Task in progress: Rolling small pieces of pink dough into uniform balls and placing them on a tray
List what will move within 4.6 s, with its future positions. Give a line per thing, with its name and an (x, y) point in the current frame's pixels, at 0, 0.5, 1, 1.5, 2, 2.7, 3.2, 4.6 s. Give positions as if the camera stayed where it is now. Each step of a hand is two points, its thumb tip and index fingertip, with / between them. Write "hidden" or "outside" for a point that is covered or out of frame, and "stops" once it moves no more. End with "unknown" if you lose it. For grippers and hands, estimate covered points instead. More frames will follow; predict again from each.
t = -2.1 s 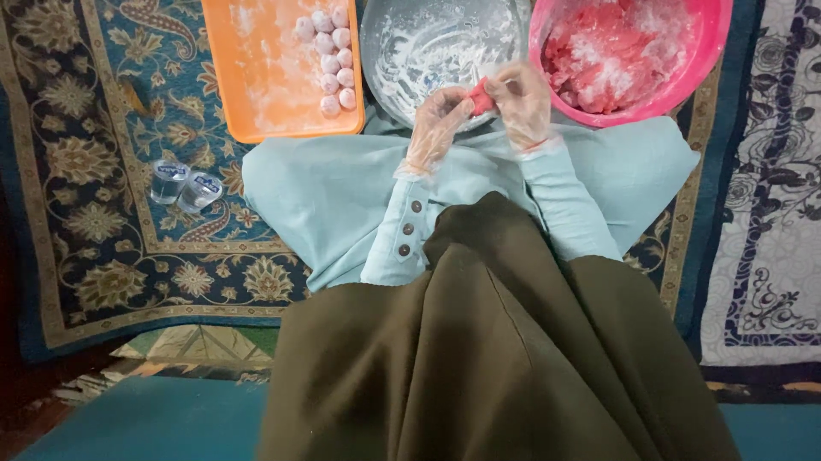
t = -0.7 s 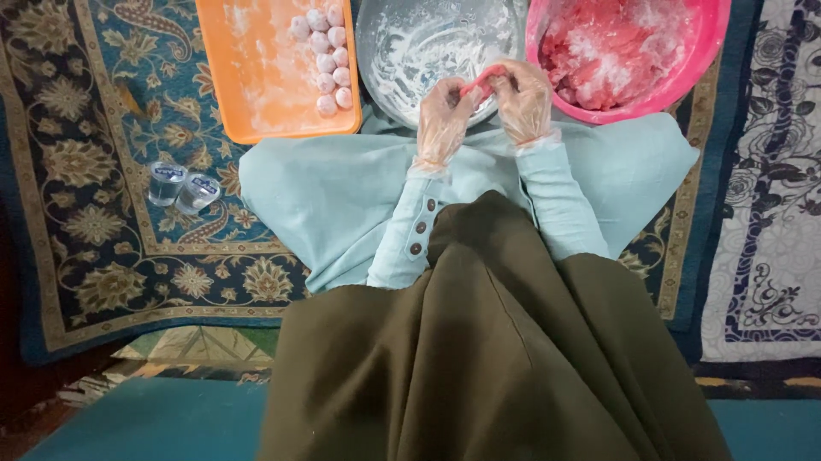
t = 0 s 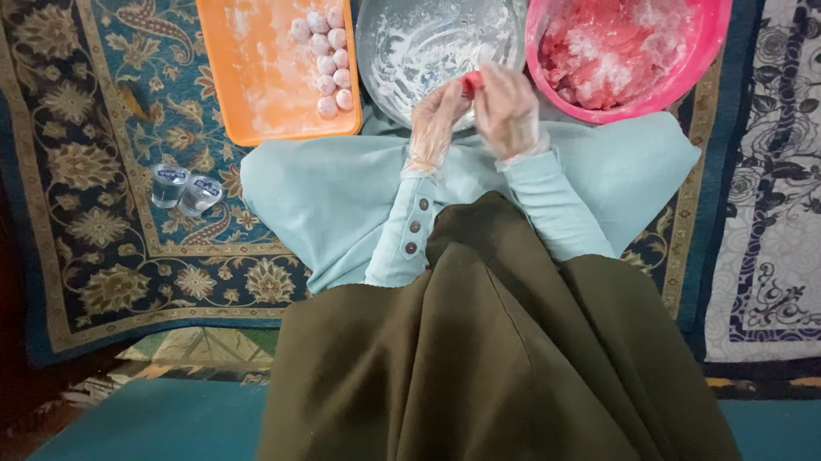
small piece of pink dough: (471, 83) (456, 92) (457, 98) (471, 89) (468, 85) (460, 84) (446, 73) (452, 106)
left hand: (460, 89)/(467, 77) (451, 93)/(449, 77) (463, 98)/(456, 95) (461, 85)/(461, 89) (452, 83)/(451, 86) (435, 86)/(436, 85) (448, 90)/(445, 67) (442, 101)/(448, 97)
right hand: (477, 77)/(475, 71) (450, 108)/(467, 72) (456, 104)/(457, 102) (469, 89)/(467, 86) (478, 72)/(475, 79) (471, 77)/(476, 62) (463, 114)/(460, 75) (453, 108)/(445, 106)

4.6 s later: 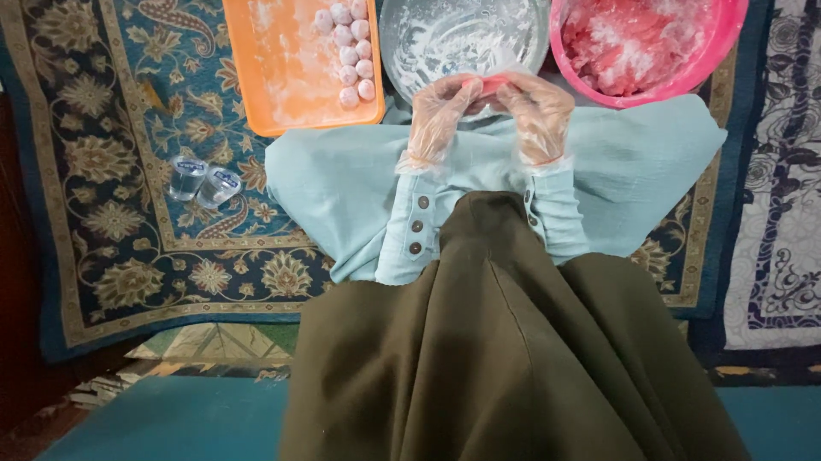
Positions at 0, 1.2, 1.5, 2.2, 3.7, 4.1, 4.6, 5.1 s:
small piece of pink dough: (489, 86) (482, 103) (474, 90) (447, 97) (477, 76) (485, 68) (487, 61) (468, 74)
left hand: (477, 83)/(481, 81) (451, 105)/(462, 90) (459, 103)/(462, 81) (455, 97)/(456, 90) (460, 74)/(460, 74) (458, 71)/(458, 70) (467, 69)/(472, 61) (463, 76)/(465, 67)
right hand: (495, 85)/(485, 84) (514, 103)/(504, 94) (493, 125)/(491, 81) (445, 115)/(439, 90) (487, 71)/(487, 62) (501, 62)/(500, 56) (507, 57)/(504, 44) (468, 91)/(486, 40)

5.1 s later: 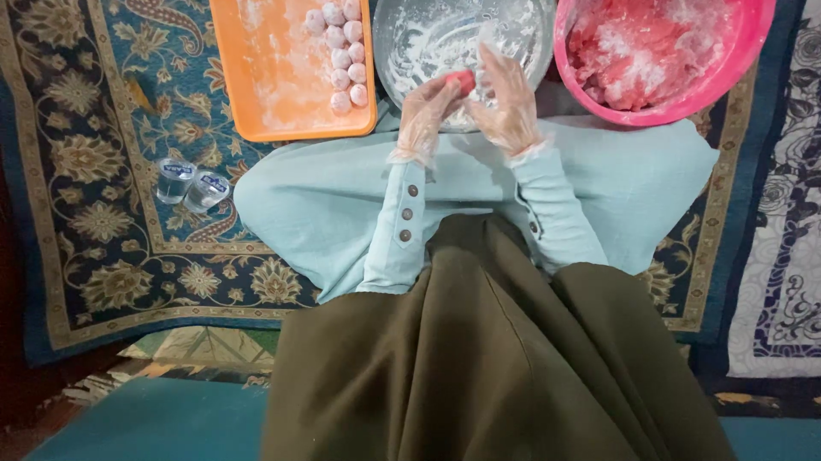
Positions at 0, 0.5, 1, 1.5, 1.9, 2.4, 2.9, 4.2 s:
left hand: (456, 85)/(459, 74) (465, 89)/(468, 85) (462, 82)/(465, 79) (456, 82)/(458, 79) (454, 80)/(455, 78) (451, 81)/(464, 66) (469, 96)/(472, 83) (452, 78)/(455, 77)
right hand: (461, 100)/(481, 47) (459, 100)/(454, 82) (475, 83)/(474, 76) (493, 75)/(495, 68) (501, 67)/(501, 62) (480, 106)/(475, 64) (461, 106)/(457, 69) (491, 81)/(495, 68)

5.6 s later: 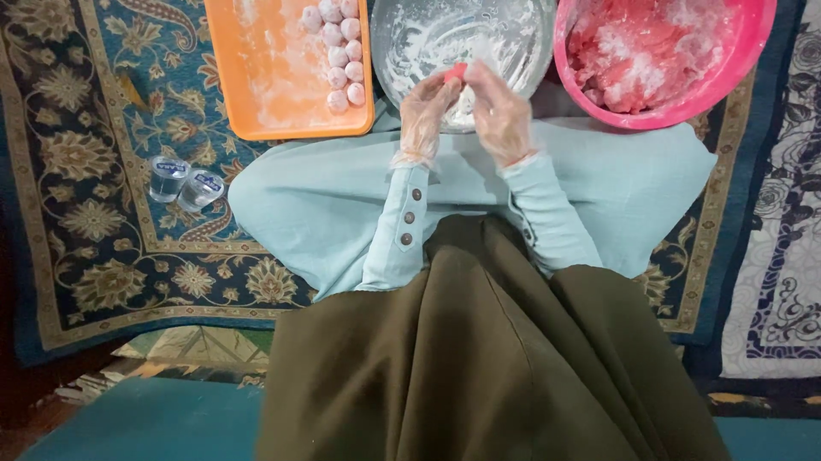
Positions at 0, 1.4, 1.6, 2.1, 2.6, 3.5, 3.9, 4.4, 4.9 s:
small piece of pink dough: (457, 73) (476, 89) (476, 89) (478, 85) (461, 74) (468, 91) (475, 84) stops
left hand: (455, 83)/(452, 72) (461, 86)/(466, 83) (459, 85)/(462, 82) (450, 85)/(452, 82) (455, 83)/(461, 64) (459, 88)/(466, 85) (459, 79)/(463, 78) (449, 78)/(452, 78) (442, 76)/(445, 81)
right hand: (475, 97)/(474, 63) (486, 90)/(488, 76) (492, 85)/(495, 72) (501, 76)/(503, 66) (479, 108)/(474, 68) (466, 95)/(465, 83) (475, 85)/(478, 76) (492, 77)/(493, 71) (502, 73)/(503, 65)

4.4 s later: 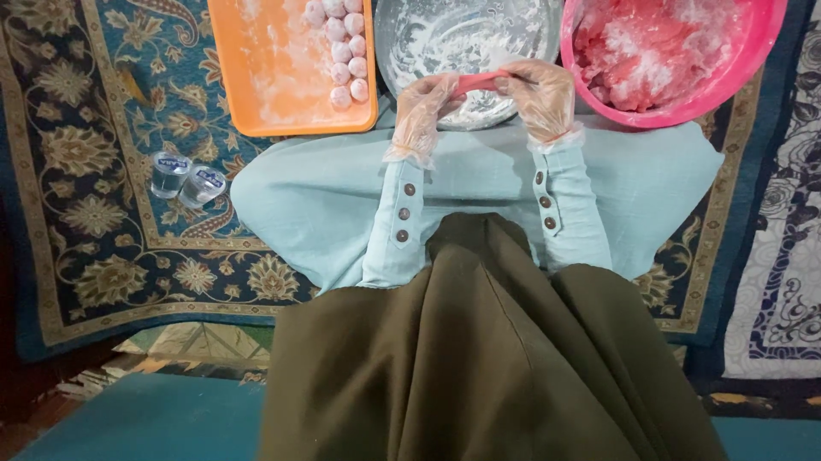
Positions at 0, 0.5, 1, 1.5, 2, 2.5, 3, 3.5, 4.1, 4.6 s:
small piece of pink dough: (477, 82) (480, 78) (468, 63) (479, 79) (482, 84) (486, 78) (485, 73) (485, 69) (469, 60) (469, 89)
left hand: (452, 78)/(455, 78) (446, 76)/(448, 81) (443, 75)/(455, 60) (469, 82)/(470, 63) (474, 78)/(476, 77) (467, 72)/(469, 74) (458, 71)/(458, 72) (450, 68)/(452, 66) (464, 75)/(466, 62) (471, 92)/(475, 76)
right hand: (495, 77)/(496, 72) (505, 74)/(506, 66) (489, 88)/(492, 53) (469, 96)/(483, 45) (481, 87)/(480, 76) (498, 73)/(498, 68) (508, 67)/(508, 60) (512, 64)/(513, 55) (479, 103)/(480, 60) (470, 101)/(472, 69)

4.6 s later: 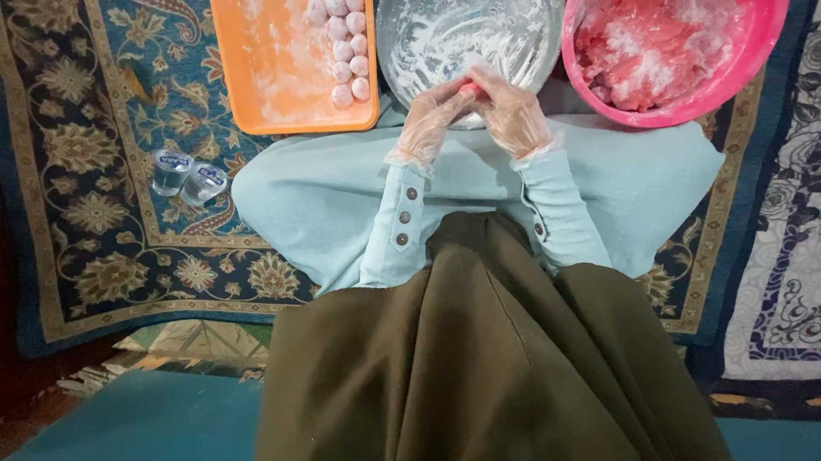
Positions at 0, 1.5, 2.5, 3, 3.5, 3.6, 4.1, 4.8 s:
small piece of pink dough: (471, 90) (486, 82) (466, 84) (471, 95) (479, 90) (480, 88) (480, 83) (462, 86)
left hand: (472, 93)/(476, 77) (456, 86)/(455, 82) (461, 90)/(457, 71) (469, 96)/(473, 89) (462, 86)/(464, 86) (459, 84)/(461, 84) (449, 84)/(455, 80) (457, 89)/(459, 74)
right hand: (471, 101)/(473, 69) (508, 70)/(513, 63) (474, 97)/(483, 55) (471, 100)/(471, 83) (490, 85)/(492, 71) (495, 82)/(497, 68) (507, 73)/(508, 60) (471, 101)/(482, 55)

